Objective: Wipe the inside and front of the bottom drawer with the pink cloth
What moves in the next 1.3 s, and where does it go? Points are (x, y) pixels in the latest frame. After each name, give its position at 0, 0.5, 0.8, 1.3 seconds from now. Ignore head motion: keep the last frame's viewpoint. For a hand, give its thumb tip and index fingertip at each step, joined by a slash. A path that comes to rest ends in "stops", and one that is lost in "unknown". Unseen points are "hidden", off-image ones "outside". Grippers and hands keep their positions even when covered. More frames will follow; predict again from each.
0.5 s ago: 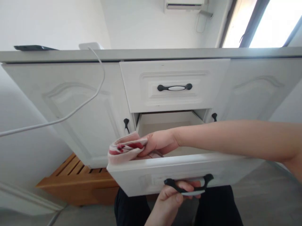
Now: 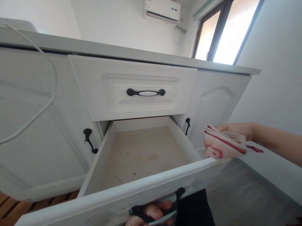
pink cloth: (224, 143) (215, 151) (162, 133) (95, 129)
white middle drawer with black handle: (153, 183) (150, 173) (147, 151) (147, 134)
right hand: (211, 125)/(216, 142) (217, 161)/(209, 138) (165, 139)/(163, 129) (99, 136)/(95, 129)

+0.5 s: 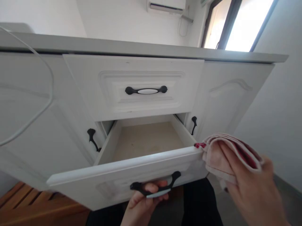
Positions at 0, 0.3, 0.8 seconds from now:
pink cloth: (226, 158) (165, 135) (98, 130)
white middle drawer with black handle: (151, 178) (149, 154) (149, 135)
left hand: (150, 194)/(151, 187) (151, 170)/(151, 163) (143, 145)/(148, 138)
right hand: (229, 169)/(219, 142) (167, 142)/(166, 130) (101, 137)/(97, 129)

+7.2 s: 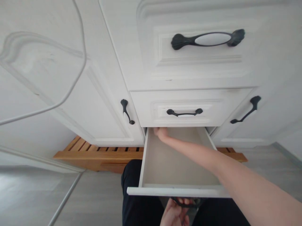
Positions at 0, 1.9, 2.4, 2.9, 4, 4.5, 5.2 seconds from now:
pink cloth: (155, 131) hidden (198, 147) hidden hidden (172, 178) (186, 159)
left hand: (182, 204)/(178, 202) (188, 198)/(196, 201) stops

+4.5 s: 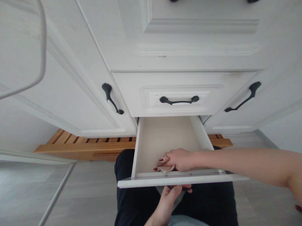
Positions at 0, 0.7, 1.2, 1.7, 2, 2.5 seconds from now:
pink cloth: (165, 165) (178, 147) (148, 146) (132, 161) (117, 191) (203, 169)
right hand: (172, 168)/(163, 168) (186, 147)/(175, 147) (148, 153)/(142, 151) (136, 172)/(132, 173) (130, 182)/(122, 200) (209, 166)/(210, 171)

